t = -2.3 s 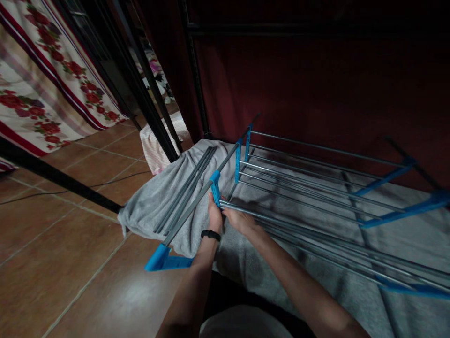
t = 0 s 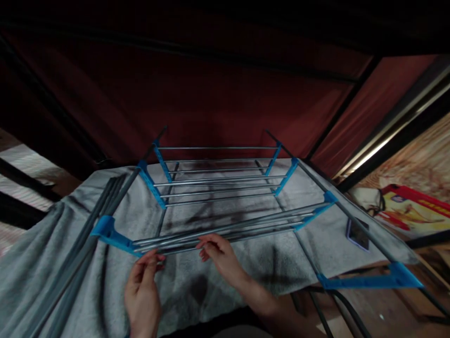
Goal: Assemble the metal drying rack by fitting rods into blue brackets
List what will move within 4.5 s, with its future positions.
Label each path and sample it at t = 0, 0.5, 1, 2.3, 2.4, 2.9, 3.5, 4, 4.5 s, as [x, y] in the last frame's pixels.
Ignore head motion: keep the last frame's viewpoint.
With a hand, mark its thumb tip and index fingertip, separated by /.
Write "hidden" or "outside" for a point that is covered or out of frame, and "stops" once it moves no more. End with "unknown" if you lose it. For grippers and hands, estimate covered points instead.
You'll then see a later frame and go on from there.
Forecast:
grey metal rod: [236, 227] [234, 229] [238, 232] [243, 231] stops
left hand: [157, 257]/[155, 254] [157, 245]/[155, 246] [142, 235]/[146, 240] [152, 251]/[156, 249] [151, 248]/[155, 248] [148, 242]/[149, 247] [145, 245]/[148, 249] [137, 247]/[130, 237] [136, 249]/[133, 239]
right hand: [204, 243]/[199, 241] [203, 247]/[198, 244] [215, 239]/[209, 237] unknown

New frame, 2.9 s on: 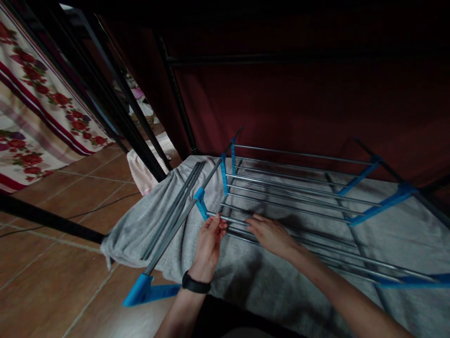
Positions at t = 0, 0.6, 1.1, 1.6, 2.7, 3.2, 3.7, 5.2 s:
grey metal rod: [306, 243] [306, 243] [304, 244] [304, 245] [302, 240] [293, 237] [288, 234] [295, 238]
left hand: [221, 215]/[219, 219] [219, 216]/[218, 221] [211, 215]/[207, 206] [209, 217]/[208, 208] [211, 216]/[210, 210] [215, 212]/[212, 209] unknown
right hand: [249, 227]/[245, 229] [248, 229]/[245, 228] [249, 230]/[247, 228] [250, 231]/[248, 233] [251, 230]/[251, 233] [250, 231]/[252, 221] [257, 230]/[259, 229] [407, 294]/[415, 285]

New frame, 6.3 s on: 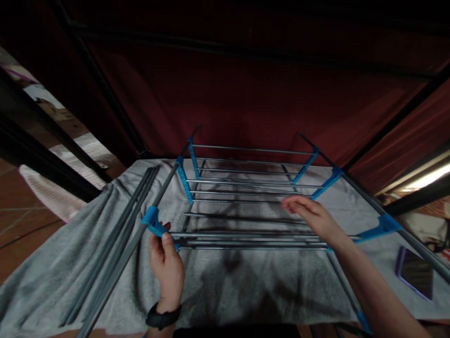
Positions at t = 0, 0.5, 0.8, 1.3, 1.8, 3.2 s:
metal rack frame with blue brackets: [252, 200] [246, 201] [247, 206] [253, 208] [254, 209] [262, 206]
grey metal rod: [246, 218] [247, 216] [268, 209] [277, 232] [277, 234] [253, 223]
left hand: [168, 234]/[164, 225] [167, 235]/[150, 226] [163, 234]/[145, 223] [159, 230]/[157, 218] [158, 229]/[158, 219] [187, 255]/[184, 239]
right hand: [290, 210]/[283, 209] [236, 220]/[232, 221] [242, 214]/[238, 216] [255, 237]/[247, 228] [251, 237]/[242, 229] [239, 227]/[243, 225]

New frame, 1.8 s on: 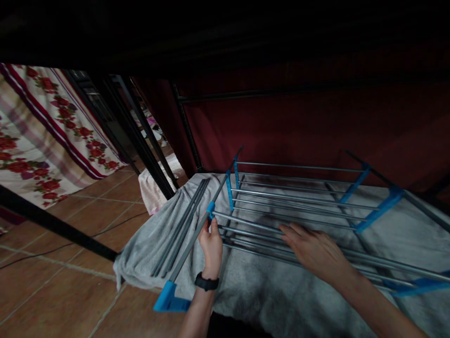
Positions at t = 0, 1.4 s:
grey metal rod: [313, 240] [289, 227]
left hand: [215, 218]/[214, 213] [234, 240]/[233, 225]
right hand: [286, 238]/[278, 231] [275, 228]/[278, 228]

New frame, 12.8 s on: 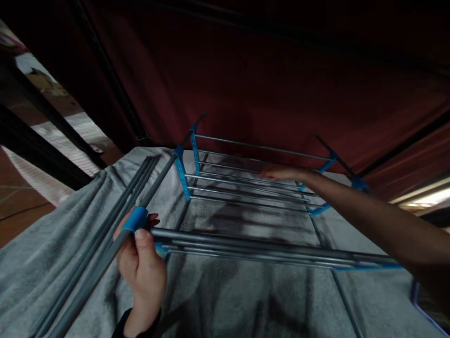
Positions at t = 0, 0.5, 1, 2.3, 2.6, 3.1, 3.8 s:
metal rack frame with blue brackets: [246, 207] [243, 204] [241, 202] [294, 253] [294, 253] [253, 204] [253, 204]
grey metal rod: [253, 173] [254, 175] [255, 177] [235, 212] [229, 197] [236, 181] [241, 179]

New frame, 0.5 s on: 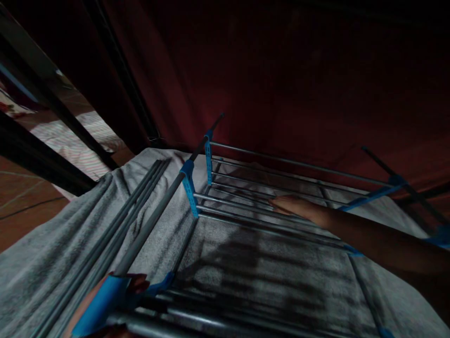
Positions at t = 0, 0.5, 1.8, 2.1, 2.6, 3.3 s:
metal rack frame with blue brackets: [275, 255] [270, 247] outside outside [279, 237] [277, 235]
grey metal rod: [281, 196] [280, 197] outside [263, 267] [264, 214] [270, 210]

